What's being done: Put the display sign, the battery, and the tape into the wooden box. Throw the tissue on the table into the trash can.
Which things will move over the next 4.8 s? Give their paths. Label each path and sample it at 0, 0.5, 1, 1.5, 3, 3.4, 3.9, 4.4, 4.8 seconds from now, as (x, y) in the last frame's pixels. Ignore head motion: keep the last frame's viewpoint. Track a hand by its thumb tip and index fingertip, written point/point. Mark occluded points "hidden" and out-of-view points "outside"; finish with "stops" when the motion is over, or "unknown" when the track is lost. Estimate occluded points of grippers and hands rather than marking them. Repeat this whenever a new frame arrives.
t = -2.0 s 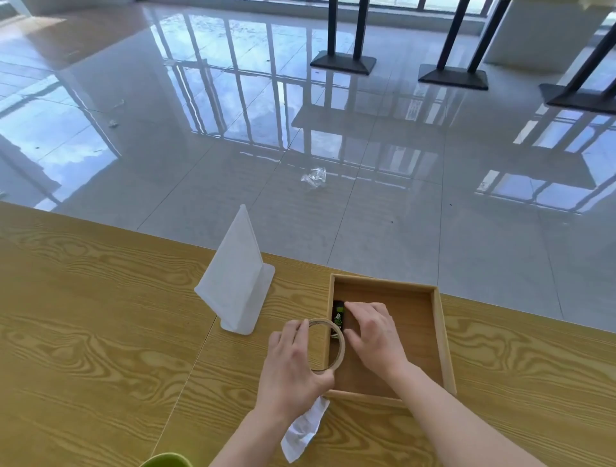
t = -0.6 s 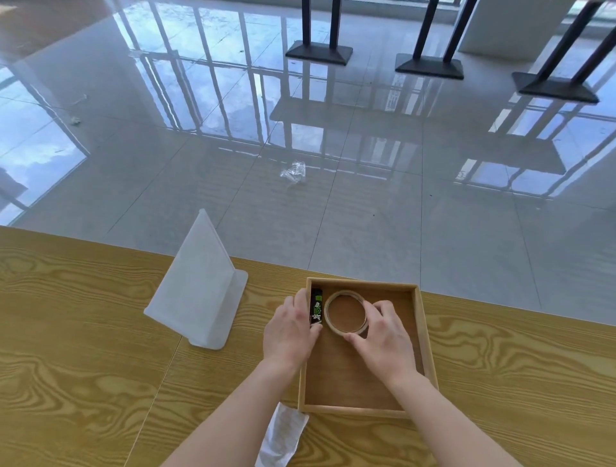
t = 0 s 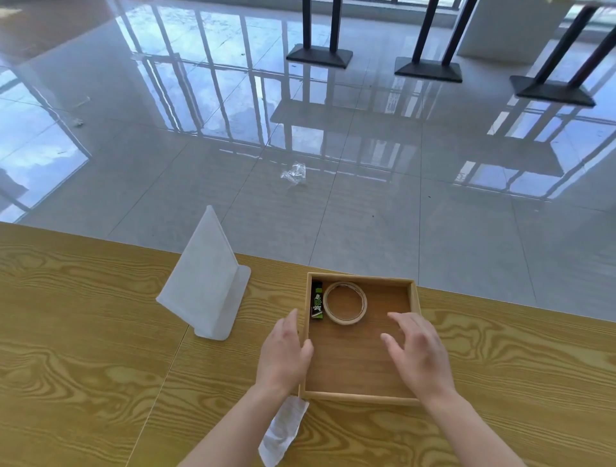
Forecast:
wooden box: (362, 337) (361, 341) (327, 325) (297, 324) (294, 319) stops
long white tissue: (283, 430) (283, 430) (283, 430) (283, 430) (283, 430) (289, 442) outside outside outside
left hand: (306, 335)/(293, 303) (301, 350)/(306, 335) (264, 340)/(274, 339) (226, 350)/(242, 342) (268, 403)/(263, 387) (273, 443)/(282, 425) outside outside outside
right hand: (385, 339)/(391, 314) (418, 353)/(425, 342) (378, 344)/(386, 336) (346, 342)/(355, 332) (359, 376)/(364, 360) (389, 466)/(389, 444) outside outside outside

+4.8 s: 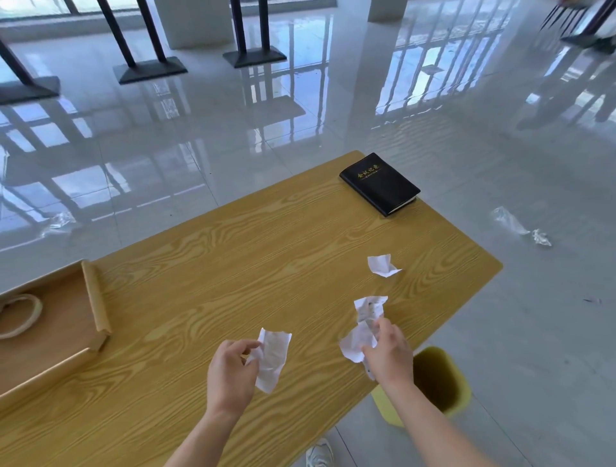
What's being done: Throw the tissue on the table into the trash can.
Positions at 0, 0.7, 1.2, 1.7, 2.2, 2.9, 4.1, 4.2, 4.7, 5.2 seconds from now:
long white tissue: (271, 358) (286, 351) (349, 375) (446, 410) (462, 405) (432, 401) (415, 398) (415, 398) (415, 398) hidden
creased white tissue: (358, 345) (349, 362) (413, 401) (525, 438) (535, 419) (481, 396) (448, 375) (448, 375) (448, 375) hidden
left hand: (254, 356)/(262, 343) (270, 344)/(276, 336) (332, 367)/(343, 359) (438, 403)/(446, 398) (458, 395)/(461, 384) (429, 391)/(431, 386) (413, 389)/(410, 378) (416, 387)/(413, 377) (439, 380)/(437, 376) (477, 380)/(470, 366)
right hand: (367, 343)/(372, 328) (372, 357)/(368, 350) (437, 405)/(434, 401) (544, 436)/(538, 430) (553, 423)/(547, 420) (494, 399)/(489, 396) (457, 389)/(454, 386) (456, 388)/(454, 382) (466, 380)/(464, 367) (497, 376)/(494, 359)

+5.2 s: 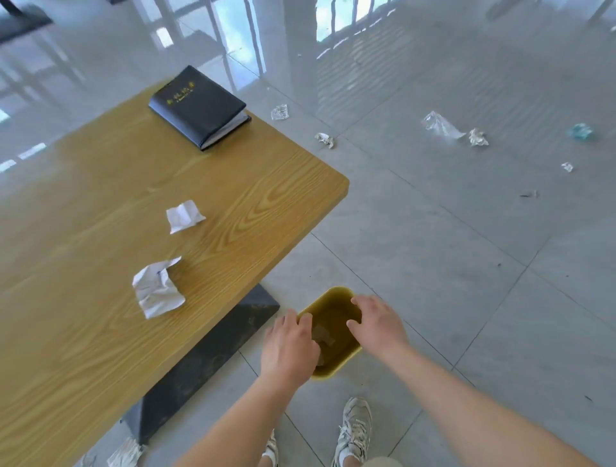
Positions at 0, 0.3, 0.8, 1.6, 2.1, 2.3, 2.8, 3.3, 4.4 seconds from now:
crumpled white tissue: (158, 288) (158, 288) (158, 288) (158, 288) (160, 293) (149, 290) (170, 288) (286, 320) (321, 341)
small white tissue: (184, 216) (184, 216) (184, 216) (184, 216) (184, 236) (195, 242) (232, 257) (333, 295) (342, 330)
left hand: (312, 332)/(312, 316) (289, 326)/(291, 311) (181, 316)/(180, 293) (158, 296)/(151, 259) (153, 343)/(136, 322) (136, 290)/(139, 291) (159, 287)/(161, 289) (278, 319)/(278, 317) (319, 338)/(319, 334)
right hand: (348, 318)/(353, 298) (339, 297)/(343, 275) (273, 261)/(274, 234) (158, 206)/(162, 187) (194, 218)/(178, 214) (198, 219)/(186, 216) (238, 234)/(227, 231) (345, 276)/(336, 272) (355, 322)/(350, 320)

